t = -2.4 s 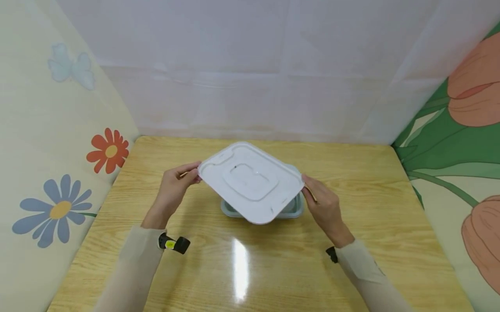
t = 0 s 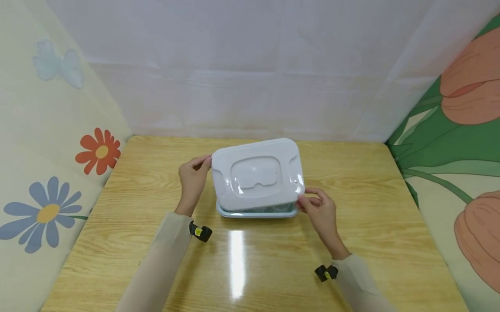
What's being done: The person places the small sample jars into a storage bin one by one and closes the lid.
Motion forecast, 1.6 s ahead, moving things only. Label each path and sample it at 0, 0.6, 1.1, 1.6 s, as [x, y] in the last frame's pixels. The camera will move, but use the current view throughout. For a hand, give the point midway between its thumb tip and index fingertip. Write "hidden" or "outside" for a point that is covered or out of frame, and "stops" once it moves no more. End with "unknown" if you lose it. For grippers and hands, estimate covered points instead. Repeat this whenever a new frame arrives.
white plastic bin lid: [257, 174] [258, 181] [258, 185] [258, 187]
left hand: [203, 156] [211, 159] [213, 164] [214, 165]
right hand: [292, 195] [289, 204] [287, 209] [288, 210]

